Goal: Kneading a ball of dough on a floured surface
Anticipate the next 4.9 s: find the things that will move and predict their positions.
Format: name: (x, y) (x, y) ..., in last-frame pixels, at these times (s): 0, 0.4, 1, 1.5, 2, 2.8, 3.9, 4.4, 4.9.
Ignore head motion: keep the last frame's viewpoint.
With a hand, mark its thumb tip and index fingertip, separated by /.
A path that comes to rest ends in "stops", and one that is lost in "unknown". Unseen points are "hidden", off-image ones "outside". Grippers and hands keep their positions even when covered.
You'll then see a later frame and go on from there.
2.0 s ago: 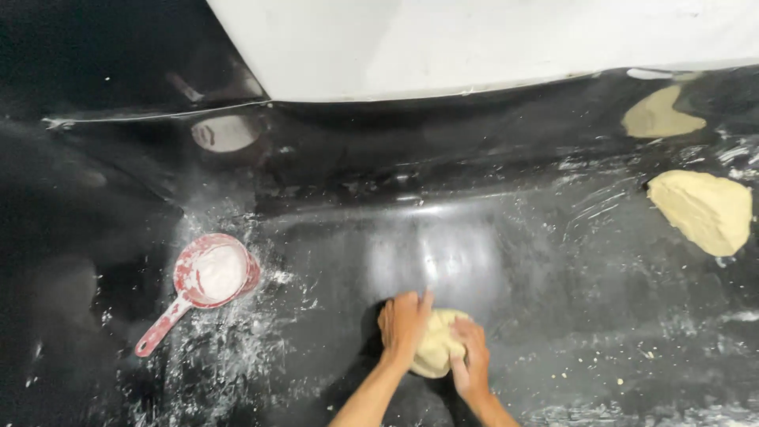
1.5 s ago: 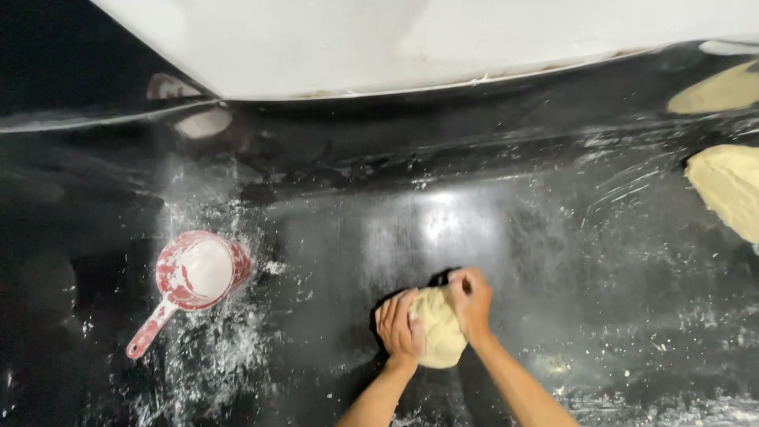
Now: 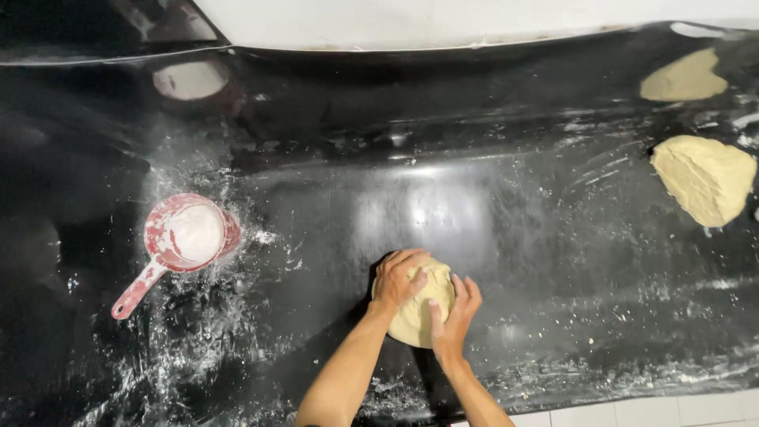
round ball of pale yellow dough: (417, 304) (411, 282) (416, 274) (404, 336) (371, 323) (348, 277) (454, 273) (454, 232) (458, 286)
left hand: (426, 268)/(428, 255) (403, 234)/(409, 236) (401, 234)/(404, 230) (416, 297)/(417, 296) (347, 291)/(353, 290) (307, 263)/(308, 262) (486, 281)/(481, 260) (464, 196)/(456, 190) (475, 309)/(468, 287)
right hand: (434, 301)/(456, 279) (411, 249)/(419, 234) (441, 225)/(439, 238) (396, 357)/(390, 349) (361, 361)/(391, 311) (307, 257)/(331, 244) (492, 287)/(486, 274) (470, 197)/(470, 189) (474, 264)/(481, 277)

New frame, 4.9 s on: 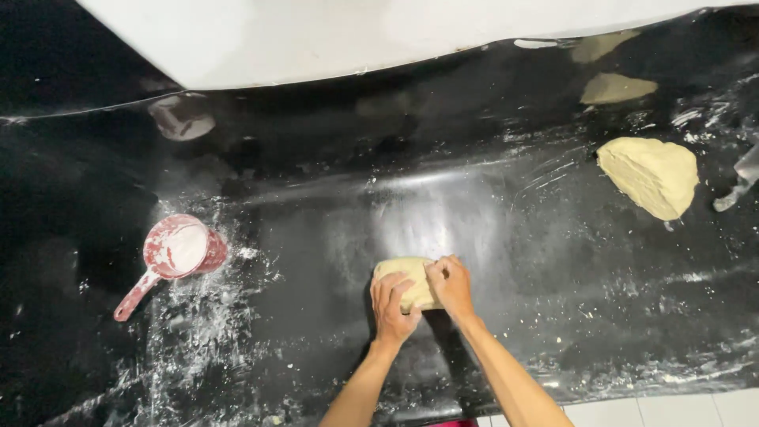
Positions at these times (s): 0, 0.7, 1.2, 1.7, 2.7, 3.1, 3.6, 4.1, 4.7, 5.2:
round ball of pale yellow dough: (409, 285) (409, 300) (420, 268) (418, 275) (415, 319) (417, 303) (421, 314) (413, 321) (422, 292) (425, 277)
left hand: (421, 302)/(414, 283) (401, 285)/(394, 264) (409, 233)/(408, 228) (400, 241)/(406, 236) (401, 308)/(403, 292) (402, 272)/(405, 265) (395, 294)/(389, 298) (413, 355)/(397, 299) (428, 272)/(420, 258) (429, 248)/(414, 249)
right hand: (427, 266)/(435, 278) (420, 289)/(437, 276) (435, 233)/(432, 236) (437, 250)/(437, 244) (432, 305)/(433, 292) (435, 268)/(437, 271) (421, 265)/(418, 269) (407, 341)/(434, 311) (414, 260)/(430, 256) (424, 236)/(439, 246)

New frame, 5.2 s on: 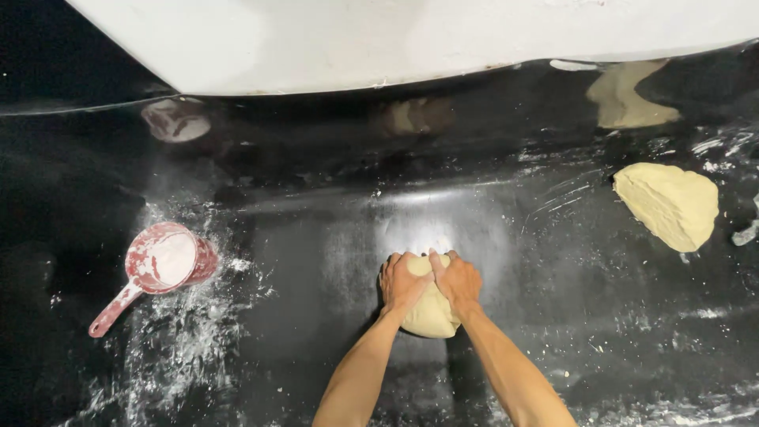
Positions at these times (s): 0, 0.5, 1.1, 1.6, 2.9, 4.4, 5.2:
round ball of pale yellow dough: (429, 297) (400, 336) (391, 309) (398, 286) (405, 334) (399, 323) (403, 286)
left hand: (436, 267)/(419, 266) (389, 322)/(374, 334) (382, 281)/(372, 290) (377, 250)/(375, 266) (417, 354)/(383, 311) (399, 352)/(379, 311) (392, 271)/(385, 249)
right hand: (430, 252)/(444, 262) (406, 361)/(429, 315) (386, 295)/(419, 268) (397, 257)/(419, 250) (398, 392)/(428, 317) (390, 361)/(424, 313) (410, 281)/(421, 252)

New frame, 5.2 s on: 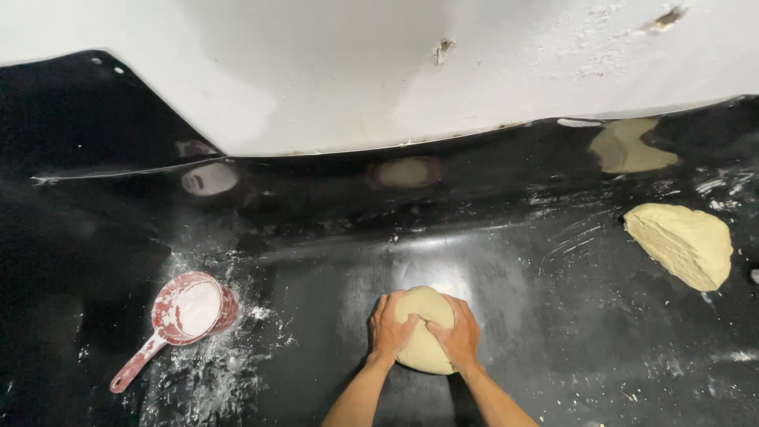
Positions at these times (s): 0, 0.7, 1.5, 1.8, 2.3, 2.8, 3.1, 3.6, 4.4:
round ball of pale yellow dough: (425, 330) (421, 364) (420, 340) (421, 350) (424, 375) (424, 346) (423, 337) (425, 370) (415, 411)
left hand: (414, 314)/(406, 292) (406, 371)/(399, 346) (405, 328)/(399, 307) (401, 347)/(399, 323) (405, 387)/(402, 367) (407, 334)/(401, 314) (405, 315)/(399, 302) (408, 363)/(402, 339) outside/(404, 379)
right hand: (431, 324)/(441, 294) (425, 368)/(441, 346) (436, 327)/(438, 307) (435, 353)/(440, 322) (437, 385)/(448, 361) (438, 339)/(443, 319) (434, 321)/(442, 311) (438, 370)/(447, 342) outside/(427, 379)

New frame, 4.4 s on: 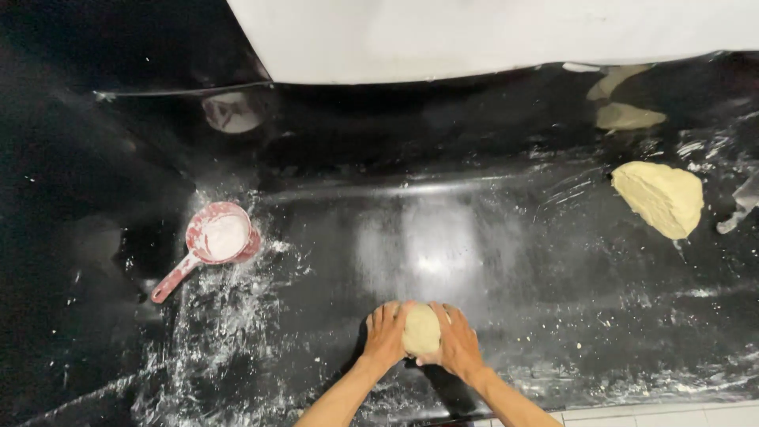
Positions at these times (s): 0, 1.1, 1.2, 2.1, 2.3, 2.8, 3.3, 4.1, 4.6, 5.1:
round ball of pale yellow dough: (421, 331) (420, 333) (421, 337) (448, 302) (446, 297) (438, 319) (433, 305) (431, 281) (422, 314) (416, 316)
left hand: (409, 346)/(412, 304) (404, 363)/(400, 312) (402, 372)/(401, 314) (465, 299)/(437, 263) (458, 280)/(432, 254) (444, 331)/(412, 304) (432, 308)/(411, 259) (434, 254)/(415, 247) (419, 312)/(393, 301) (424, 333)/(392, 286)
right hand: (417, 367)/(432, 305) (433, 348)/(442, 314) (437, 357)/(443, 308) (455, 293)/(452, 271) (452, 287)/(457, 267) (449, 327)/(466, 296) (410, 354)/(456, 293) (439, 290)/(446, 268) (446, 326)/(433, 298) (414, 319)/(440, 294)

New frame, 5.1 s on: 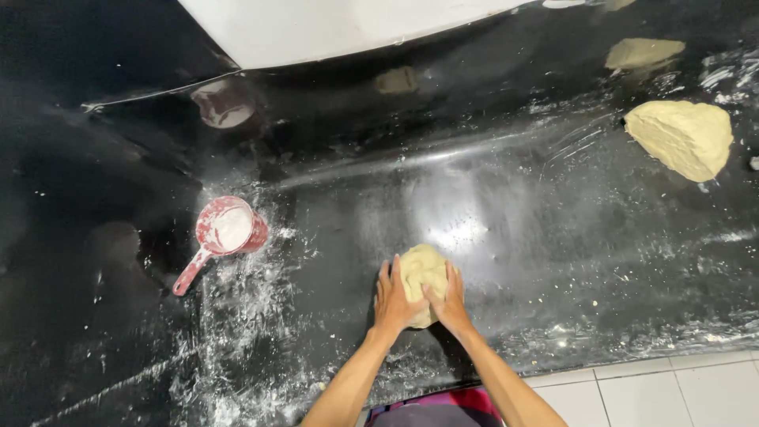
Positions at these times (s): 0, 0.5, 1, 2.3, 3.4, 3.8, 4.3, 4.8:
round ball of pale yellow dough: (422, 283) (419, 267) (422, 260) (433, 260) (438, 246) (435, 273) (423, 287) (401, 259)
left hand: (429, 299)/(396, 256) (425, 249)/(400, 237) (420, 233)/(404, 238) (422, 236)/(417, 246) (420, 223)/(415, 229) (420, 259)/(397, 249) (425, 259)/(415, 248) (386, 238)/(391, 233)
right hand: (420, 287)/(446, 260) (422, 241)/(435, 245) (426, 229)/(438, 242) (433, 253)/(446, 246) (455, 218)/(456, 227) (450, 297)/(458, 275) (423, 337)/(442, 287) (386, 280)/(398, 244)

